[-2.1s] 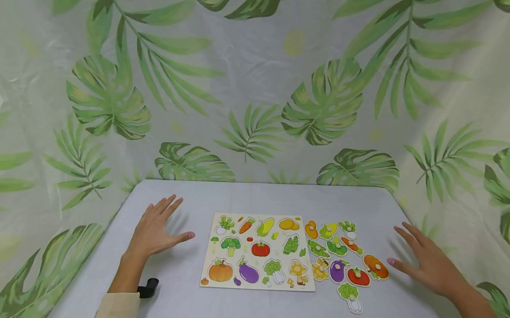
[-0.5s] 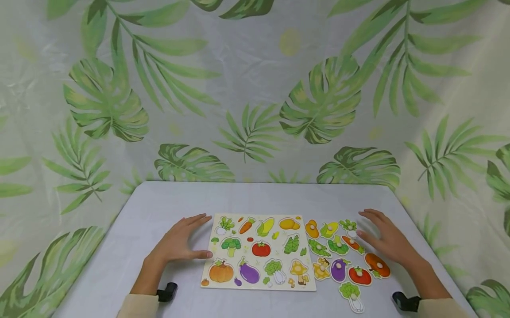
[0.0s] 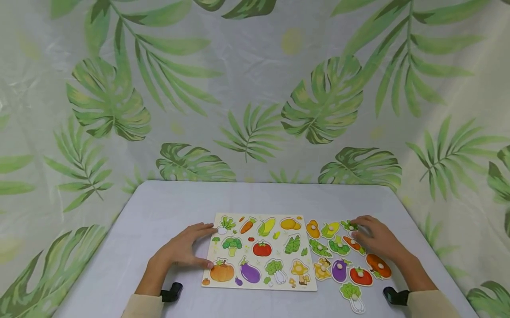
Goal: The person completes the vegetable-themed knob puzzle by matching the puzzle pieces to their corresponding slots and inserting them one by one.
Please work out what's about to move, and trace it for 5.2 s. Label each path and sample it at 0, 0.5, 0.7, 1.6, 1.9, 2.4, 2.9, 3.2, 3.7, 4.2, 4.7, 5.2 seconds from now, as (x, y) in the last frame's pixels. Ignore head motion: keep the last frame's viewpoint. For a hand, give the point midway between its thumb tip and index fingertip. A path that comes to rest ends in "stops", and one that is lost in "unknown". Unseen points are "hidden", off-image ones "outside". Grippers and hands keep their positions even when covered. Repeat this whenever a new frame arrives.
white radish puzzle piece: (349, 227) (350, 227) (349, 228) (338, 220) (325, 217) (301, 213) (274, 212) (260, 215) (238, 217) (225, 222) (224, 226) (222, 226)
right hand: (352, 227) (351, 228) (352, 227) (341, 219) (329, 217) (305, 212) (279, 213) (265, 216) (244, 217) (230, 220) (228, 224) (228, 225)

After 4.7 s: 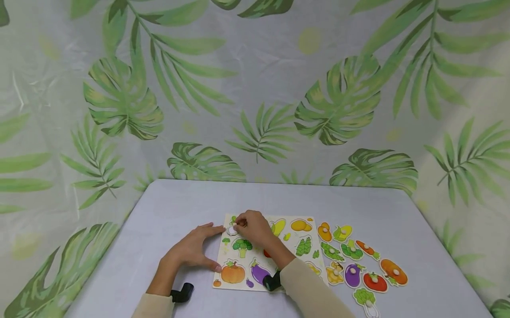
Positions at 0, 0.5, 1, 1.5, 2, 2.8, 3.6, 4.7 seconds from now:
right hand: (238, 224) (238, 226) (241, 223) (252, 220) (268, 221) (315, 223) (358, 238) (368, 246)

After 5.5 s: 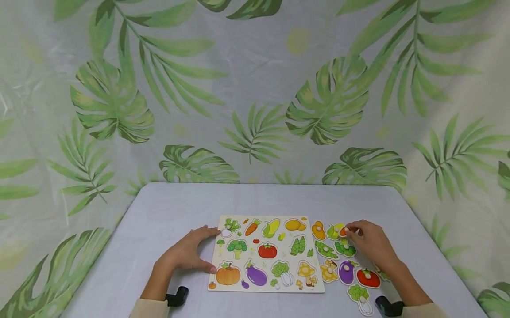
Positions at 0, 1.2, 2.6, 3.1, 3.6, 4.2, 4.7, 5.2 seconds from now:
orange carrot puzzle piece: (350, 232) (304, 224) (253, 229) stops
right hand: (347, 230) (300, 222) (258, 224) (254, 226) (253, 228) (259, 225) (267, 224) (283, 223)

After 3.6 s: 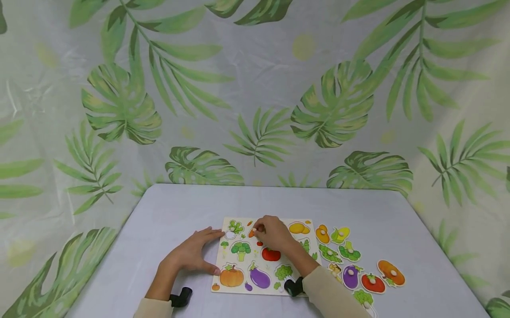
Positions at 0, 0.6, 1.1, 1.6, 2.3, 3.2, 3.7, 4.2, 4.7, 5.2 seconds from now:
right hand: (257, 231) (263, 227) (271, 226) (287, 225) (317, 225) (336, 231) (343, 235) (343, 235) (342, 232) (338, 229)

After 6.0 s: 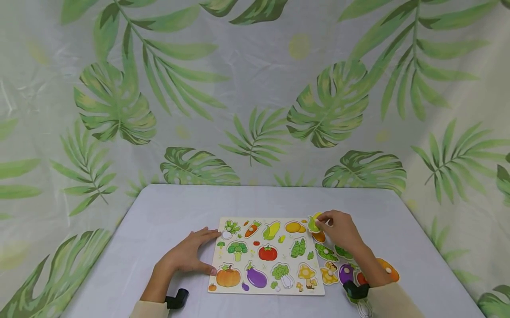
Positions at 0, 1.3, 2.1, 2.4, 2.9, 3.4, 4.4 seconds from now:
yellow corn puzzle piece: (317, 223) (287, 225) (270, 230) stops
right hand: (319, 222) (290, 224) (274, 228) (274, 228) (275, 229) (275, 230) (291, 226)

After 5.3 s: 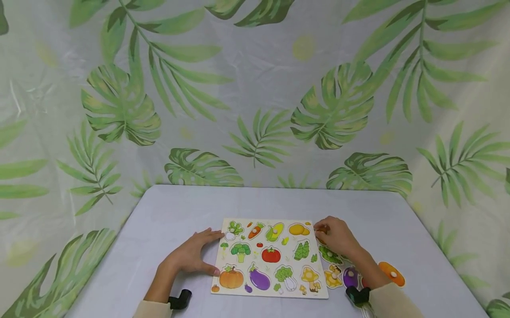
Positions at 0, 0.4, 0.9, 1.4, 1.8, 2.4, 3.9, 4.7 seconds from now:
golden potato puzzle piece: (321, 235) (323, 236) (326, 237) (326, 236) (327, 234) (325, 230) (301, 227) (295, 228)
right hand: (317, 229) (323, 234) (328, 233) (328, 232) (328, 230) (326, 227) (303, 225) (298, 226)

